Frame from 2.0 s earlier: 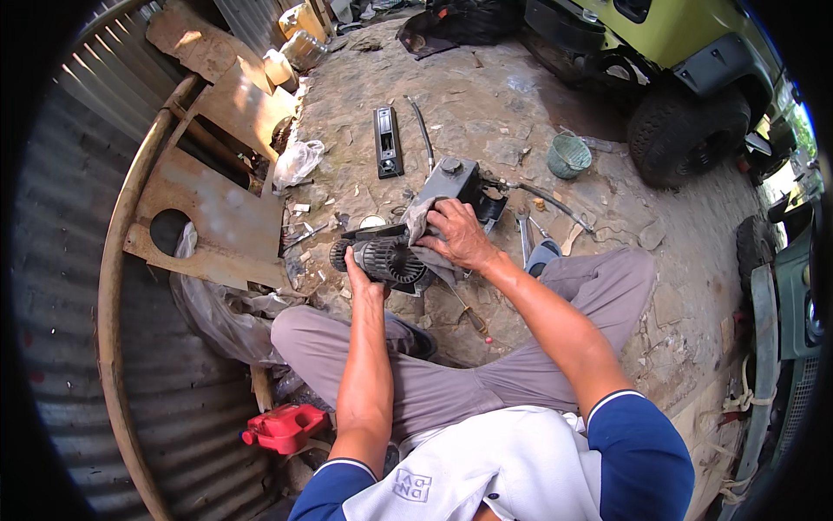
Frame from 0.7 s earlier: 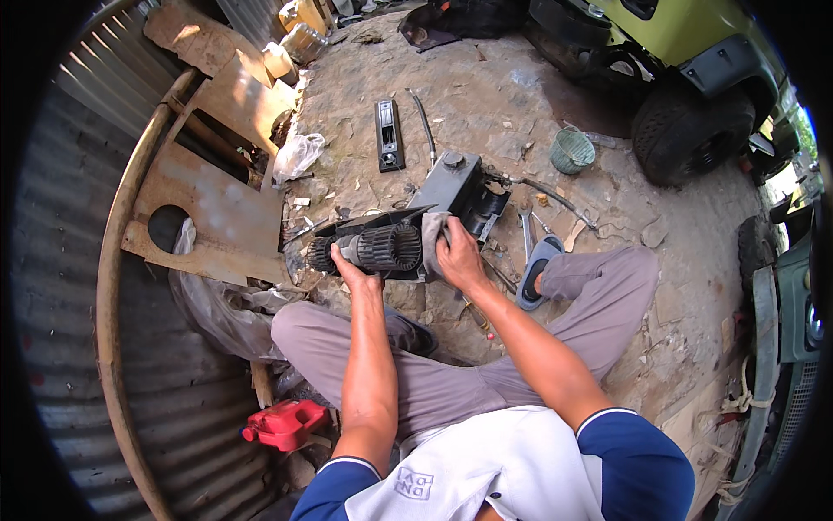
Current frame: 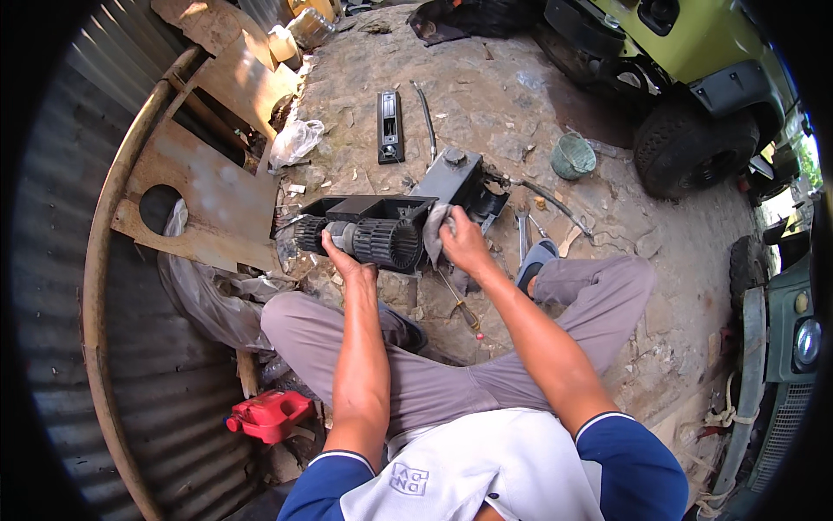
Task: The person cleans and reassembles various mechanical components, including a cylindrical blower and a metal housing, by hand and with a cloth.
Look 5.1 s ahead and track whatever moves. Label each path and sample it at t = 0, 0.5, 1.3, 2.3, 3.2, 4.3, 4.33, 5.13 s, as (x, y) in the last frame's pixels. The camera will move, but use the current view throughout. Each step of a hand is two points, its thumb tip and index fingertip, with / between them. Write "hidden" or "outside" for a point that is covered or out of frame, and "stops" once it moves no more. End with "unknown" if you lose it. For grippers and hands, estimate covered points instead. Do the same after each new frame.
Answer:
grey cleaning cloth: (435, 229) (422, 242) (432, 236) (413, 242) (443, 227) (416, 271) (421, 282) (457, 235)
left hand: (321, 232)/(339, 221) (324, 231)/(342, 222) (330, 236)/(352, 224) (327, 241)/(349, 226) (333, 245)/(356, 227) (322, 245)/(347, 224) (322, 244)/(348, 223) (338, 232)/(360, 224)
right hand: (444, 225)/(450, 220) (428, 243)/(434, 234) (437, 244)/(442, 235) (415, 248)/(421, 242) (442, 224)/(443, 222) (415, 277)/(421, 273) (422, 280)/(428, 276) (451, 229)/(456, 231)

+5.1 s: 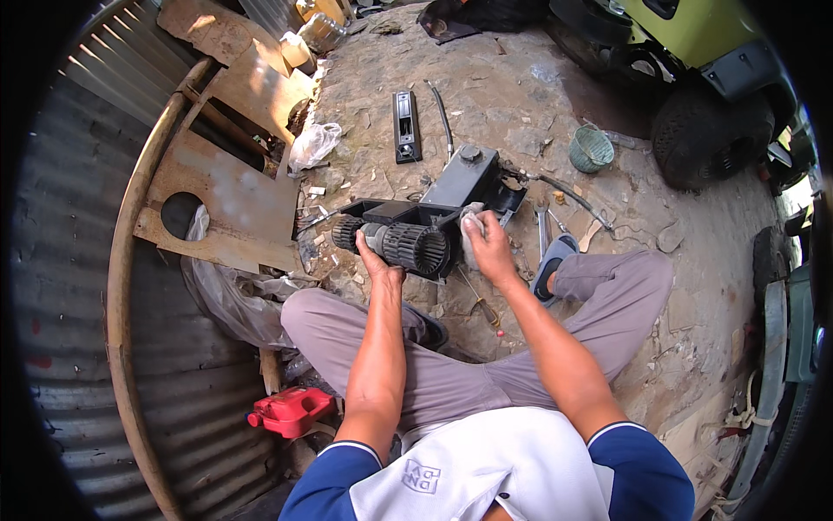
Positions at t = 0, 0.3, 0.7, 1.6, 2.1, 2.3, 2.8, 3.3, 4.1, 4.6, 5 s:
black cylindrical blower assembly: (394, 238) (392, 242) (395, 243) (430, 190) (474, 225) (472, 231) (476, 232) (474, 239) (469, 232) (456, 215) (462, 220)
grey cleaning cloth: (471, 232) (481, 270) (488, 229) (567, 192) (526, 187) (504, 185) (505, 200) (492, 185) (508, 190) (555, 214) (558, 181)
left hand: (355, 231)/(377, 223) (351, 240)/(375, 228) (354, 240)/(378, 228) (440, 232)/(394, 221) (473, 264)/(444, 234) (470, 267)/(444, 234) (471, 270)/(446, 237) (466, 271)/(441, 237) (460, 266)/(435, 233) (458, 256)/(420, 238) (475, 260)/(430, 228)
right hand: (465, 226)/(471, 227) (478, 251)/(486, 245) (497, 242)/(505, 231) (591, 172)/(586, 169) (516, 204)/(511, 177) (503, 200)/(498, 181) (513, 188)/(512, 182) (506, 188)/(502, 170) (516, 200)/(515, 194) (560, 192)/(551, 187) (579, 151)/(567, 150)

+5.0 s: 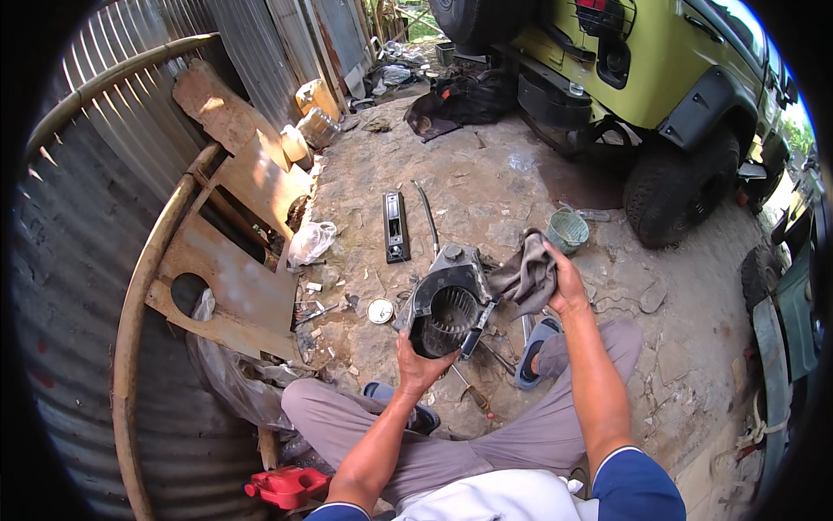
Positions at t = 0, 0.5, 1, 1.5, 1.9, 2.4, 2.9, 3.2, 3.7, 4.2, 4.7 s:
black cylindrical blower assembly: (444, 315) (439, 308) (415, 279) (420, 289) (439, 293) (430, 302) (434, 299) (439, 295) (446, 290) (444, 290) (458, 291)
grey cleaning cloth: (526, 274) (481, 311) (458, 288) (456, 294) (479, 273) (412, 285) (435, 265) (439, 265) (444, 246) (460, 296) (560, 265)
left hand: (456, 350)/(415, 323) (453, 340)/(415, 313) (440, 307)/(396, 282) (437, 314)/(396, 291) (444, 318)/(405, 293) (446, 316)/(405, 294) (450, 321)/(407, 296) (448, 318)/(406, 295) (448, 318)/(407, 294) (450, 319)/(410, 294) (456, 323)/(419, 294)
right hand: (544, 243)/(532, 244) (464, 272)/(457, 282) (433, 248)/(431, 258) (439, 262)/(440, 272) (465, 249)/(480, 244) (418, 296)/(414, 283) (427, 278)/(431, 268) (438, 263)/(444, 257) (441, 251)/(445, 245) (452, 285)/(462, 282) (554, 242)/(554, 237)

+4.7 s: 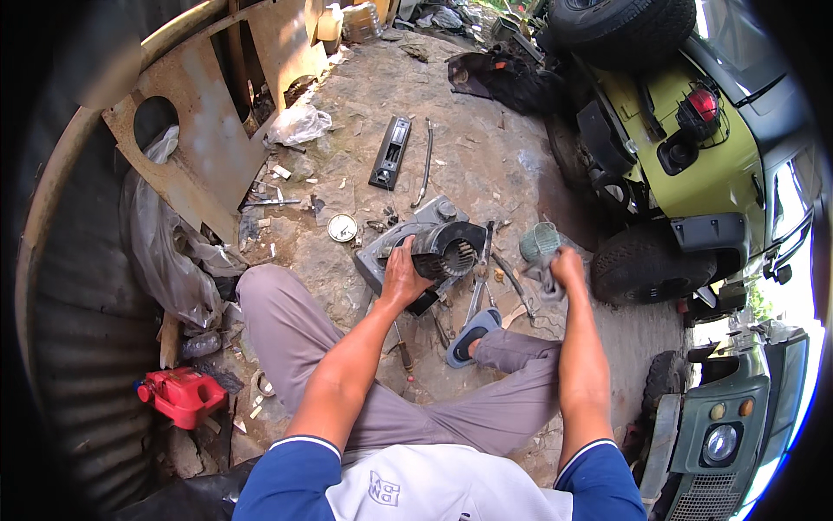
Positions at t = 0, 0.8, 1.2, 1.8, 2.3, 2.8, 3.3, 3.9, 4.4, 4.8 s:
black cylindrical blower assembly: (448, 251) (430, 248) (434, 241) (422, 243) (423, 244) (430, 232) (434, 226) (425, 226) stops
grey cleaning cloth: (545, 274) (470, 224) (467, 226) (437, 216) (430, 220) (458, 236) (530, 218) (464, 233) (459, 223) (456, 224)
left hand: (429, 280)/(408, 235) (429, 275)/(403, 231) (426, 269)/(398, 227) (426, 272)/(399, 228) (426, 269)/(397, 226) stops
right hand: (551, 252)/(551, 248) (454, 229)/(453, 217) (462, 220)/(459, 211) (443, 214)/(454, 201) (442, 205)/(449, 189) (461, 206)/(467, 197) (511, 174)/(524, 170) (459, 190)/(465, 192) (447, 183)/(455, 182) (444, 192)/(452, 188)

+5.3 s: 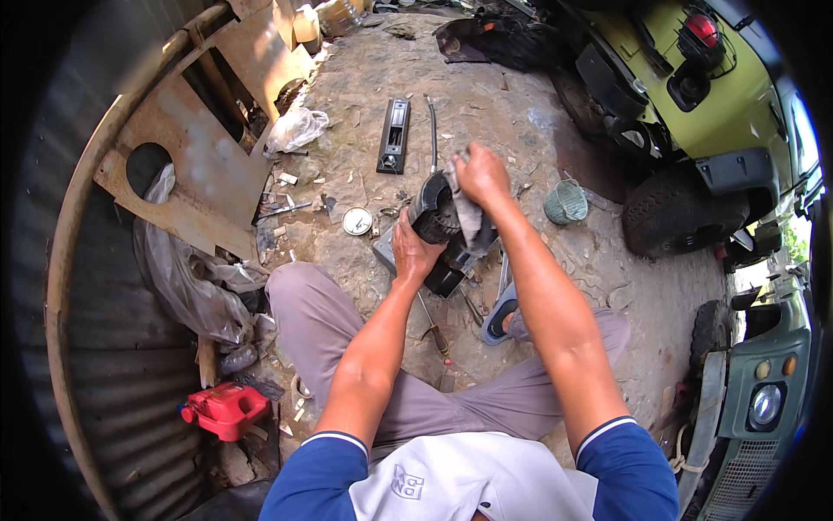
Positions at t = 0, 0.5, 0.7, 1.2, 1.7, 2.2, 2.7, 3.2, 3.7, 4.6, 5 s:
black cylindrical blower assembly: (439, 208) (435, 217) (435, 223) (447, 204) (426, 197) (403, 191) (411, 176) (399, 187) (389, 214) (411, 250) (417, 252)
grey cleaning cloth: (465, 206) (449, 205) (428, 210) (572, 255) hidden hidden hidden hidden hidden hidden hidden
left hand: (443, 243)/(403, 207) (444, 242)/(403, 208) (444, 248)/(405, 210) (442, 239)/(402, 205) (436, 232)/(391, 199) (424, 226)/(377, 194) (431, 209)/(386, 180) (417, 188)/(377, 167) (401, 210)/(362, 195) (426, 242)/(375, 230) (416, 232)/(397, 235)
right hand: (453, 163)/(466, 158) (429, 176)/(440, 164) (430, 202)/(438, 190) (575, 229)/(573, 232) (579, 313)/(584, 311) (519, 357)/(524, 356) (528, 353)/(534, 352) (639, 264)/(642, 259) (450, 256)/(460, 228) (402, 267)/(447, 230) (409, 261)/(444, 233)

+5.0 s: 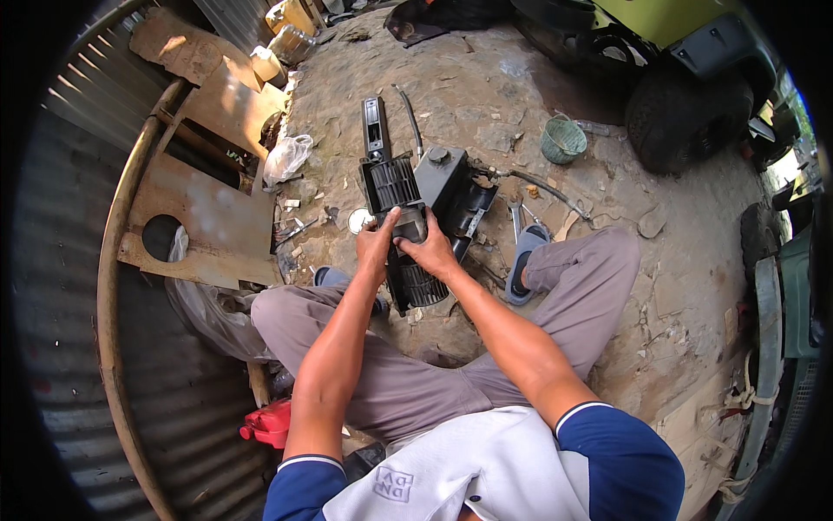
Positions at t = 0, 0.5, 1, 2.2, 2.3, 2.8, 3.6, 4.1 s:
left hand: (395, 213)/(386, 222) (396, 211)/(411, 218) (397, 218)/(409, 225) (405, 211)/(416, 226) (405, 212)/(417, 229) (399, 209)/(411, 234) (391, 221)/(402, 226) (386, 220)/(403, 224)
right hand: (396, 242)/(429, 207) (410, 234)/(434, 222) (412, 233)/(430, 230) (416, 234)/(423, 235) (416, 234)/(422, 236) (414, 235)/(427, 235) (407, 230)/(422, 232) (416, 225)/(415, 229)

